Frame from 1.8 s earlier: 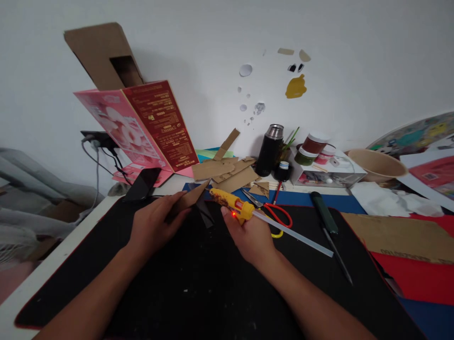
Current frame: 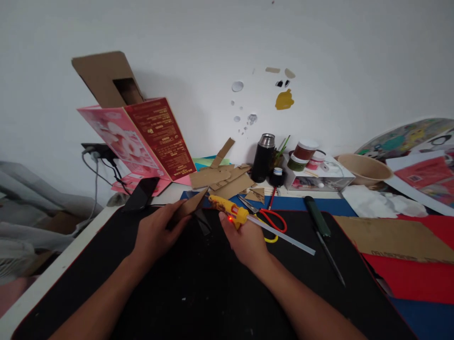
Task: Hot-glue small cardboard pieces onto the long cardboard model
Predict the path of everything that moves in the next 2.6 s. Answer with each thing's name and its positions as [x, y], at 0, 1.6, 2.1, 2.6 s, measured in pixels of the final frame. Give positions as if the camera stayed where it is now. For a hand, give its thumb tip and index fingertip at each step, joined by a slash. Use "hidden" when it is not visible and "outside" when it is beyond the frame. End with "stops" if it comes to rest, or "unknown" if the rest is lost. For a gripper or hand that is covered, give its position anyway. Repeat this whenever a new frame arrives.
long pointed cardboard model: [189, 206] [181, 198] [185, 198] [185, 201]
left hand: [185, 213]/[183, 199] [178, 207]/[173, 196] [185, 211]/[180, 198] [183, 210]/[179, 198]
right hand: [221, 209]/[218, 214] [216, 214]/[213, 223] [216, 214]/[212, 218] [216, 214]/[213, 221]

